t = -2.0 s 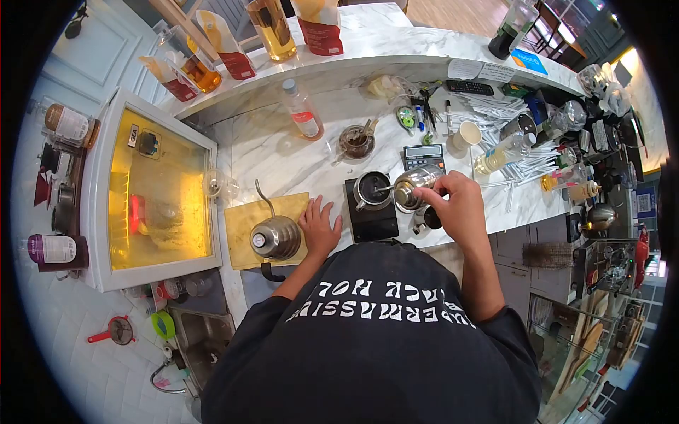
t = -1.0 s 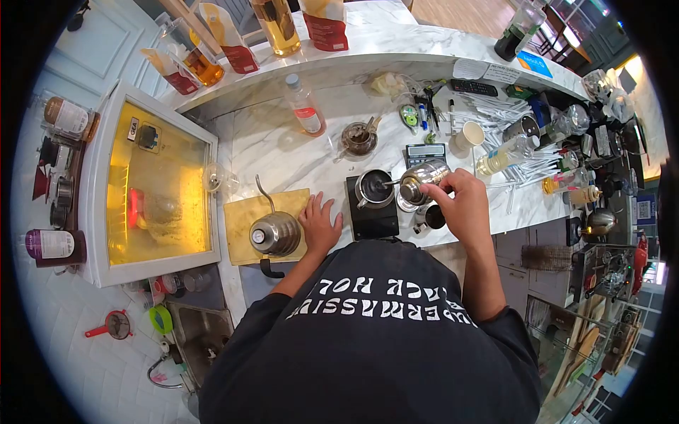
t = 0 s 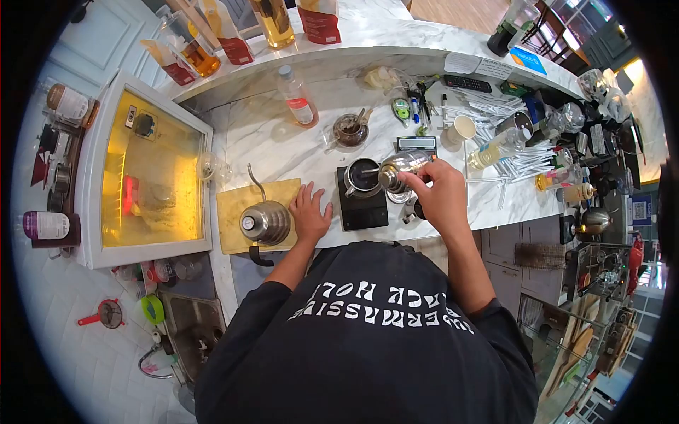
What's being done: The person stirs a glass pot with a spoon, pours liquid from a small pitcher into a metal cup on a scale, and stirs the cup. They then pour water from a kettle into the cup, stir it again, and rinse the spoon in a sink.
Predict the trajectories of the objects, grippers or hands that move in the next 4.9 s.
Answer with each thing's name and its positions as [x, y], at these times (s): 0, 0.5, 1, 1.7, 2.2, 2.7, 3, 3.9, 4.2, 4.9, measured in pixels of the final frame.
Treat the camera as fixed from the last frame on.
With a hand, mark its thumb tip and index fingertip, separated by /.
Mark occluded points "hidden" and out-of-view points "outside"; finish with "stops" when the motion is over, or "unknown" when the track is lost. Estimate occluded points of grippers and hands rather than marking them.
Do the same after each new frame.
small steel gooseneck kettle: [403, 171] [403, 170] [406, 173] [413, 195] [332, 219] [311, 186] stops
left hand: [329, 202]/[322, 188] [329, 203]/[321, 188] [329, 203]/[322, 188] [324, 237]/[319, 226] [249, 232]/[247, 223] [222, 238]/[224, 232] [220, 241]/[221, 235] [249, 171]/[261, 169] [253, 172]/[262, 168] [238, 189]/[245, 184]
right hand: [403, 174]/[422, 179] [403, 175]/[421, 178] [407, 176]/[425, 181] [435, 200]/[436, 210] [356, 234]/[359, 243] [314, 199]/[319, 208] [311, 200]/[317, 205] [256, 249]/[257, 260] [257, 247]/[259, 262] [279, 242]/[288, 259]

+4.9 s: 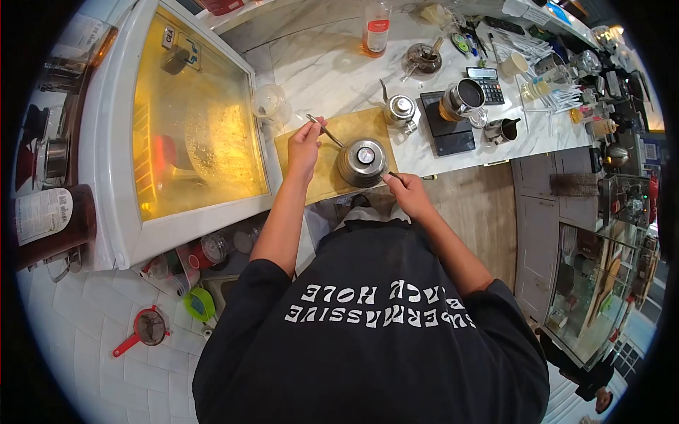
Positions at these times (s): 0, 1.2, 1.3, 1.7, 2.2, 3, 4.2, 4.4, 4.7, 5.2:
large ribbed gooseneck kettle with black handle: [363, 162] [360, 146] stops
metal spoon: hidden hidden hidden hidden hidden [513, 122] [525, 112] [502, 91] [489, 94] [485, 95]
left hand: [317, 121]/[322, 116] [300, 135]/[302, 128] [300, 135]/[302, 128] [301, 135]/[303, 130] [321, 167]/[304, 157] [467, 139]/[457, 126] [462, 130]/[451, 119] [457, 126]/[446, 115] [461, 118]/[448, 108] [458, 113]/[451, 112]
right hand: [384, 173]/[395, 192] [388, 136]/[397, 154] [386, 136]/[396, 154] [385, 135]/[392, 150] [442, 147]/[439, 144] [515, 122]/[515, 116] [541, 116]/[535, 112] [522, 102]/[517, 97] [496, 99]/[494, 93] [492, 103]/[491, 95]

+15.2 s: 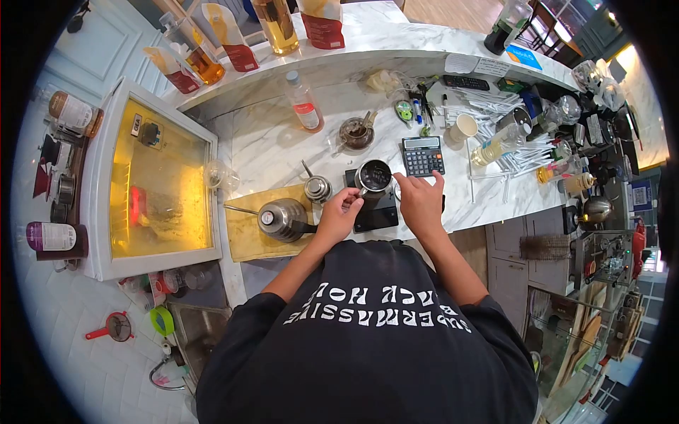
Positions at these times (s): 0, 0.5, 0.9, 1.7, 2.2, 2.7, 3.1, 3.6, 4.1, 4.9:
metal cup with handle: [373, 177] [373, 177] [373, 177] [373, 177] [373, 177] [372, 178] [374, 179] [361, 203] [279, 287] [229, 341]
metal spoon: [388, 175] [393, 175] [441, 187] [439, 204] hidden hidden hidden hidden hidden hidden
left hand: [362, 198]/[360, 192] [359, 202]/[356, 191] [358, 214]/[353, 202] [359, 208]/[347, 196] [362, 197]/[357, 191] [361, 195]/[355, 190] [362, 197]/[357, 192] [343, 228]/[337, 221] [268, 316]/[261, 311] [230, 359]/[226, 356]
right hand: [406, 185]/[398, 172] [410, 189]/[406, 177] [461, 195]/[453, 189] [442, 205]/[441, 203] [407, 198]/[411, 162] [380, 202]/[371, 149] [379, 200]/[370, 152] [363, 227]/[356, 178] [296, 298]/[271, 262] [246, 344]/[218, 326]

